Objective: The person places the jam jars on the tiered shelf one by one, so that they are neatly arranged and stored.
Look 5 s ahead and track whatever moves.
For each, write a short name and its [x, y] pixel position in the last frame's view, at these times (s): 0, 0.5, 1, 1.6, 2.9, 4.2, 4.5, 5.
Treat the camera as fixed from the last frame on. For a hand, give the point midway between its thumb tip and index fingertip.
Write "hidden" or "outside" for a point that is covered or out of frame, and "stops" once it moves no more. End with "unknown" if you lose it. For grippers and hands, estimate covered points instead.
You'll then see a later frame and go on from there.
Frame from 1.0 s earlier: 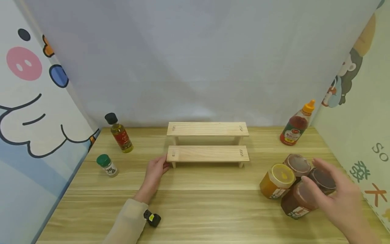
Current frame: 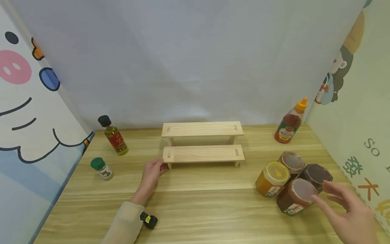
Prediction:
red jam jar: [297, 197] [297, 197] [297, 197] [297, 197] [306, 195] [264, 158] [242, 147] [219, 135]
right hand: [308, 186] [300, 191] [293, 194] [289, 193] [297, 189] [259, 151] [237, 142] [214, 132]

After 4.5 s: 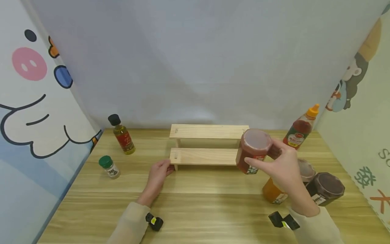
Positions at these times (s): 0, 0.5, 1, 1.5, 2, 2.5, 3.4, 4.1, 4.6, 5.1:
red jam jar: [253, 151] [229, 139] [206, 126] [197, 121] [193, 119] stops
right hand: [246, 146] [223, 135] [201, 123] [190, 118] [187, 115] [186, 115] [199, 122] [217, 138] [234, 146] [257, 150]

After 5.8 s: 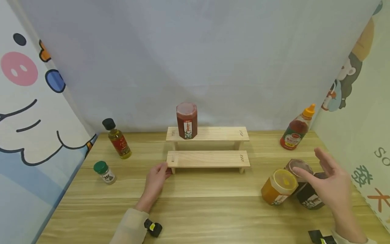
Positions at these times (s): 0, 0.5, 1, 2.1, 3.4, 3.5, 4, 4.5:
dark purple jam jar: [316, 192] [316, 192] [316, 192] [318, 191] [337, 171] [341, 163] [302, 135] [254, 124]
right hand: [298, 156] [314, 163] [319, 173] [305, 190] [320, 169] [324, 163] [288, 139] [244, 127]

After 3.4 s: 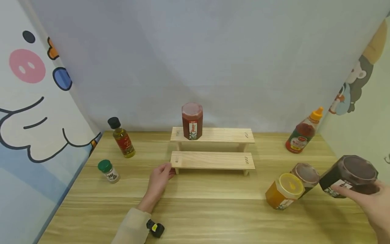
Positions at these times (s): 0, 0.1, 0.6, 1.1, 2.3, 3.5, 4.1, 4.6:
dark purple jam jar: [347, 177] [351, 169] [311, 138] [262, 126] [236, 121] [231, 123] stops
right hand: [328, 174] [332, 167] [296, 142] [250, 129] [227, 123] [225, 125] [238, 127] [253, 139]

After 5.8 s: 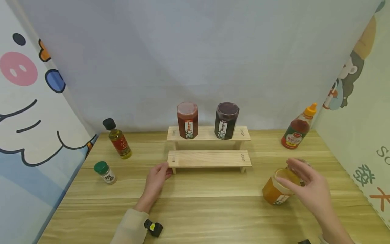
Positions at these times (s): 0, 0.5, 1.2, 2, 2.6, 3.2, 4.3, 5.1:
maroon jam jar with pink label: [299, 172] [299, 172] [299, 172] [300, 174] [300, 174] [302, 176] [310, 154] [251, 139]
right hand: [275, 165] [285, 174] [305, 175] [294, 173] [289, 173] [292, 174] [299, 150] [244, 135]

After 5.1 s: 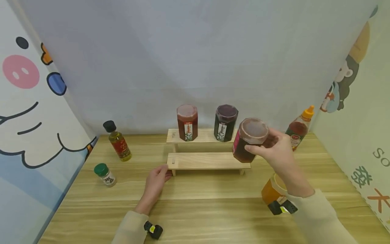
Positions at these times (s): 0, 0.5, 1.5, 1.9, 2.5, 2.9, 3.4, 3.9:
maroon jam jar with pink label: [250, 140] [221, 145] [193, 151] [191, 151] stops
right hand: [243, 136] [216, 141] [188, 146] [186, 145] [185, 145] [194, 146] [204, 151] [217, 153]

